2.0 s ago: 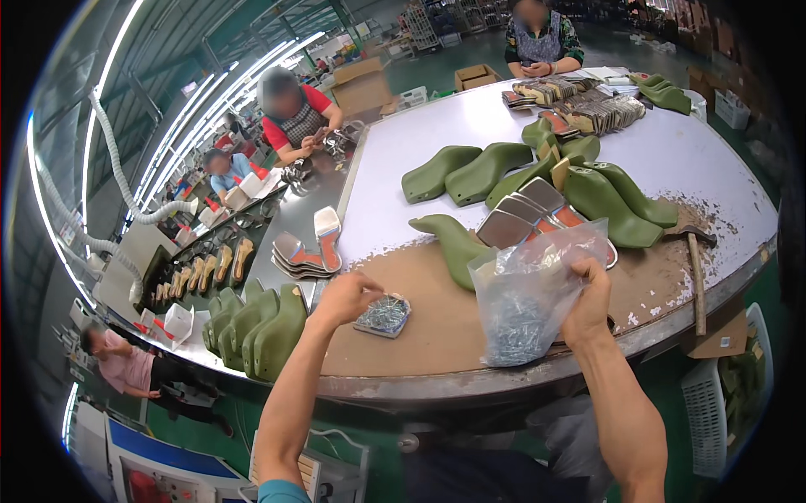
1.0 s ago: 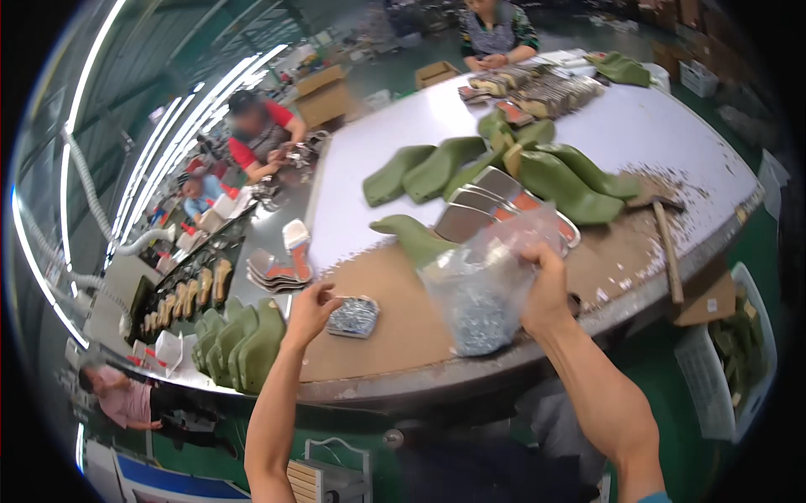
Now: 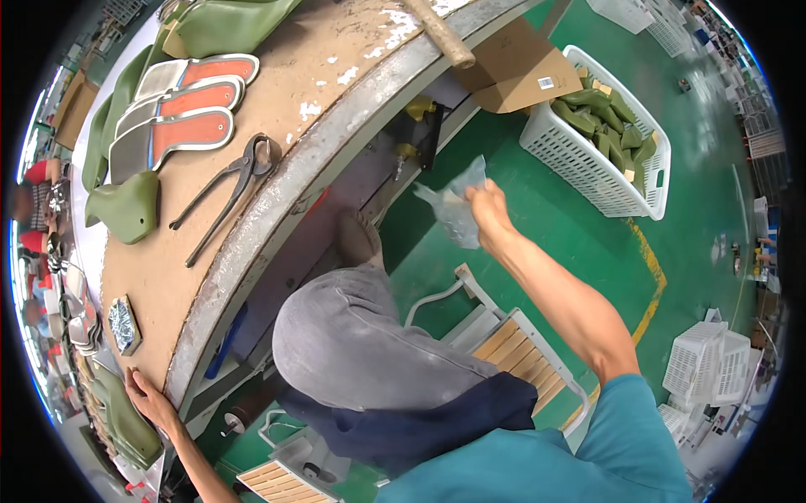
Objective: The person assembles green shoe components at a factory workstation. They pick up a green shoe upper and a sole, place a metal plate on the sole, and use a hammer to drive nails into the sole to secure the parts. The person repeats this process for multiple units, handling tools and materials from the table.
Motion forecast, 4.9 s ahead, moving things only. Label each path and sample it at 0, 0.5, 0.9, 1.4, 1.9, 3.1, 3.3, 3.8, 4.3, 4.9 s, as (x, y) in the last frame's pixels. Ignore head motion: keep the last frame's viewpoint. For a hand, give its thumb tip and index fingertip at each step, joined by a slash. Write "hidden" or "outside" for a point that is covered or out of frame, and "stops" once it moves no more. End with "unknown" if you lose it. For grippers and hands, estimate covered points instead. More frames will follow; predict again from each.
small tray of nails: (123, 324) (123, 324) (123, 324) (125, 323) (129, 308) stops
green shoe last: (126, 206) (126, 206) (126, 206) (126, 206) (121, 211) (119, 219) (117, 221) (101, 337) (189, 475) (215, 485)
orange and cream insole: (78, 300) (78, 300) (78, 300) (78, 300) (78, 300) (94, 272) (82, 303) (119, 409) (146, 447) (187, 490)
stack of insoles: (84, 327) (84, 327) (84, 327) (84, 327) (84, 327) (85, 302) (92, 305) stops
left hand: (135, 373)/(128, 369) (145, 378)/(142, 375) (152, 373)/(137, 371) (136, 349)/(125, 346) (143, 346)/(134, 341) (110, 300)/(98, 299) (88, 319)/(88, 319) (150, 422)/(135, 385) (183, 479)/(177, 438) outside/(184, 502)
right hand: (466, 187)/(463, 184) (369, 122)/(364, 117) (426, 175)/(427, 169) (365, 202)/(363, 195) (161, 236)/(123, 192) (137, 279)/(152, 195) (137, 279)/(148, 196) (123, 360)/(133, 329) outside/(175, 453) (242, 426)/(189, 423)

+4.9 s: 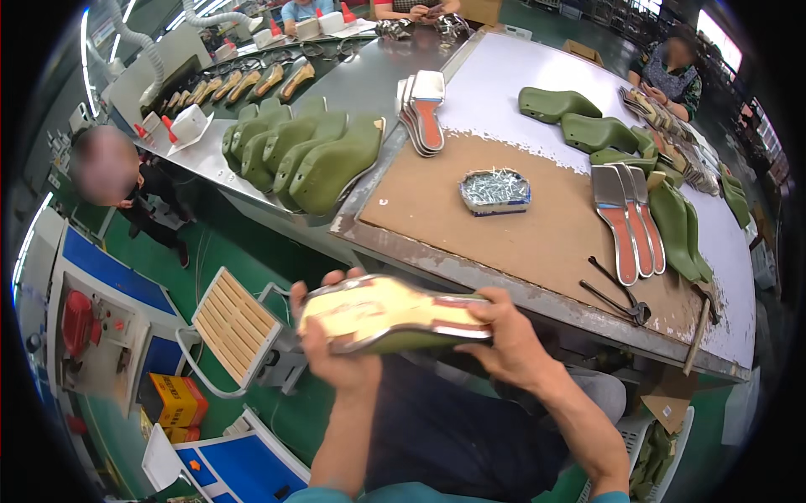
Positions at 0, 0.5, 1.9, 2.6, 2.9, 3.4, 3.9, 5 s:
green shoe last: (403, 341) (368, 332) hidden (412, 329) (385, 330) (387, 329) (384, 327) (400, 331)
orange and cream insole: (393, 312) (384, 316) hidden (429, 322) (393, 323) (396, 320) (391, 320) (413, 324)
wooden-handled hammer: (700, 321) (700, 321) (574, 294) (584, 302) (580, 303) (588, 303) (569, 325) (586, 329)
left hand: (308, 321)/(306, 275) (308, 314)/(299, 282) (493, 179)/(485, 173) (440, 288)/(445, 282) (439, 323)/(438, 314) (443, 323)/(447, 318) (447, 329)/(450, 321) (439, 344)/(437, 307)
right hand: (462, 348)/(476, 307) (442, 341)/(430, 313) (558, 351)/(568, 322) (568, 356)/(582, 328) (571, 355)/(585, 328) (577, 355)/(591, 326) (565, 390)/(582, 353) (562, 396)/(590, 358)

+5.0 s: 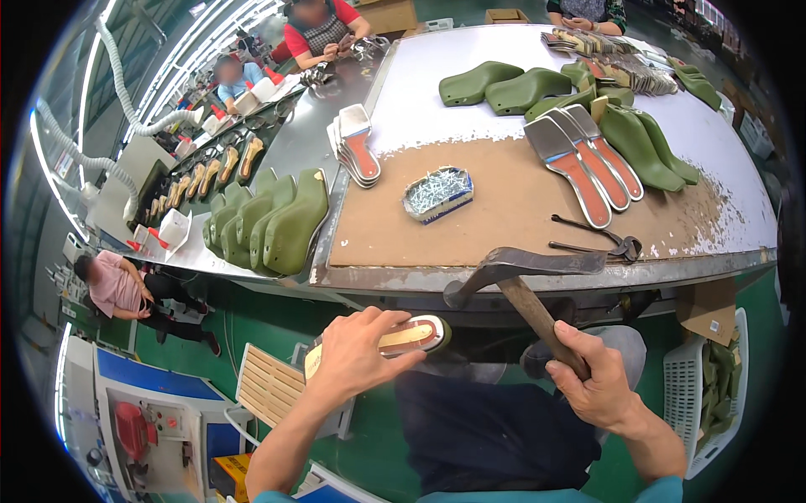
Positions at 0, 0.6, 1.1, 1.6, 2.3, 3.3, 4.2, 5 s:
green shoe last: (380, 352) (374, 354) (374, 358) (376, 360) (378, 359) (375, 370) (399, 391) (339, 225)
orange and cream insole: (380, 343) (373, 347) (372, 349) (373, 350) (375, 349) (404, 336) (373, 391) (372, 207)
wooden-handled hammer: (529, 299) (488, 326) (514, 265) (589, 252) (485, 322) (709, 258) (490, 334) (698, 250)
left hand: (417, 354)/(404, 321) (424, 365)/(398, 326) (413, 363)/(396, 331) (414, 359)/(397, 332) (416, 363)/(396, 331) (442, 348)/(419, 315) (436, 359)/(395, 334) (347, 253)/(318, 247)
right hand: (549, 368)/(555, 324) (533, 375)/(525, 338) (553, 348)/(556, 302) (571, 353)/(599, 305) (513, 378)/(518, 338) (705, 304)/(712, 279) (497, 395)/(505, 358) (654, 262)/(663, 238)

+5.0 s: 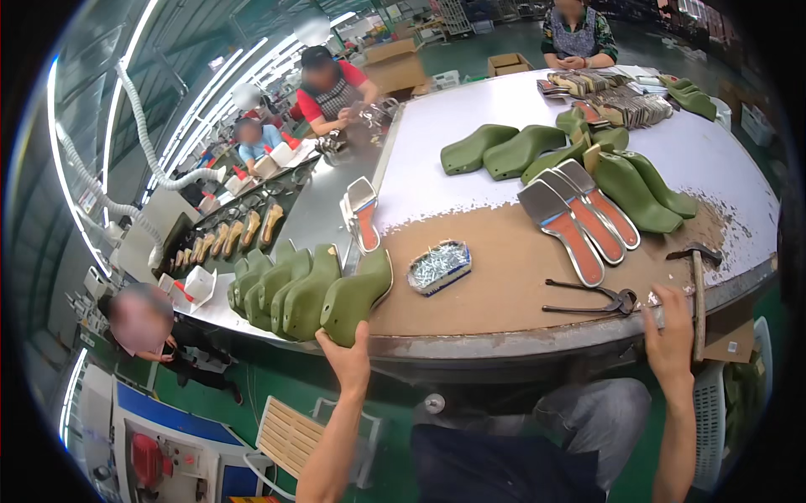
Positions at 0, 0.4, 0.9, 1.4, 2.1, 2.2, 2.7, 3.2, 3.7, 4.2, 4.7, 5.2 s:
green shoe last: (355, 296) (382, 286) (382, 284) (370, 286) (347, 314) (368, 333) (411, 333) (374, 319) (370, 318) (358, 302) (360, 278) (351, 294)
orange and cream insole: (384, 279) hidden hidden hidden (350, 296) (351, 300) (395, 303) (389, 305) (388, 303) (380, 283) hidden hidden
wooden-handled hammer: (699, 289) (699, 289) (699, 289) (699, 289) (709, 279) (715, 274) (533, 388) (502, 386) (485, 367) (593, 336) (715, 275) (718, 293)
orange and cream insole: (562, 230) (562, 223) (587, 197) (542, 260) (538, 278) (538, 278) (538, 278) (538, 278) (538, 278) (538, 278) (538, 278) (542, 269)
left hand: (362, 321)/(336, 314) (401, 326)/(377, 300) (390, 303)/(363, 280) (367, 303)/(351, 277) (356, 306)/(367, 303) (350, 306)/(376, 306) (393, 306)/(413, 309) (400, 315)/(405, 305) (392, 334)/(372, 310) (388, 335)/(341, 302) (354, 317)/(340, 283) (560, 293)/(518, 254)
right hand: (654, 311)/(663, 285) (586, 268)/(597, 240) (598, 242)/(579, 232) (545, 303)/(537, 276) (713, 316)/(716, 290) (716, 309)/(723, 282) (518, 429)/(529, 414) (504, 425)/(505, 405) (503, 423)/(506, 393) (597, 390)/(608, 357) (710, 300)/(718, 279) (674, 215)/(670, 216)

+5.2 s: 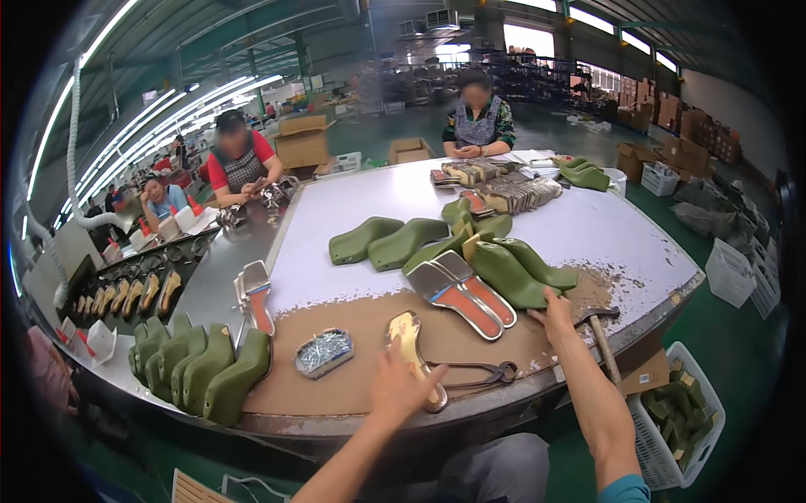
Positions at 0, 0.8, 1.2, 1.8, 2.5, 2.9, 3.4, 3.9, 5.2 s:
orange and cream insole: (412, 355) (355, 415) (316, 451) (255, 464) (275, 479) (330, 457) stops
green shoe last: (508, 275) (396, 473) outside (292, 479) (289, 491) (341, 473) (336, 474) (334, 477) (336, 470)
left hand: (434, 373)/(391, 341) (368, 469)/(401, 449) (302, 488)/(357, 471) (210, 462)/(217, 438) (235, 480)/(244, 458) (282, 453)/(282, 438) (324, 349)/(317, 344) (314, 339)/(313, 339) (369, 455)/(367, 450)
right hand: (548, 288)/(545, 288) (371, 421)/(379, 408) (358, 482)/(382, 444) (348, 479)/(323, 455) (342, 483)/(315, 469) (394, 475)/(374, 457) (390, 471)/(365, 457) (389, 473)/(366, 458) (428, 454)/(427, 422)

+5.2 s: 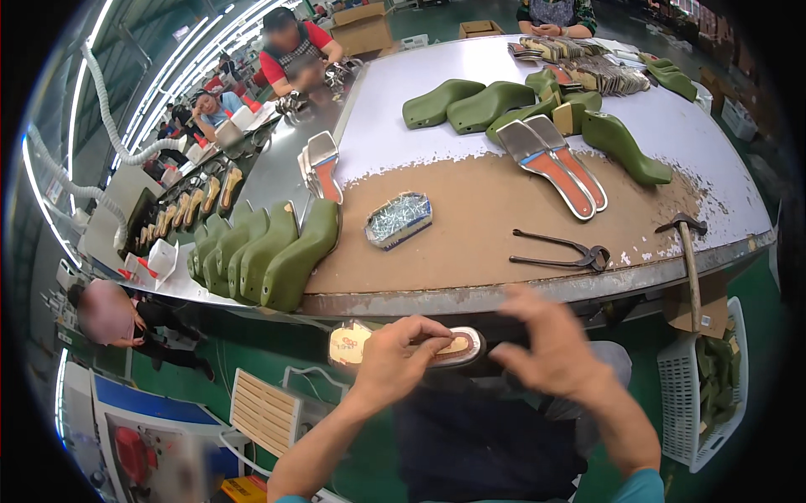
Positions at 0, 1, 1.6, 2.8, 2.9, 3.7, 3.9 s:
wooden-handled hammer: (689, 258) (696, 237) (520, 326) (664, 264) (628, 290) (578, 286) (643, 266)
left hand: (445, 341)/(443, 333) (458, 343)/(459, 335) (465, 345)/(458, 334) (448, 370)/(446, 330) (448, 369)/(446, 330) (459, 352)/(460, 338) (457, 354)/(462, 346)
right hand: (511, 345)/(518, 304) (696, 274)/(699, 244) (549, 377)/(543, 337) (618, 387)/(642, 331) (595, 390)/(608, 339) (598, 337)/(605, 296) (651, 312)/(659, 284)

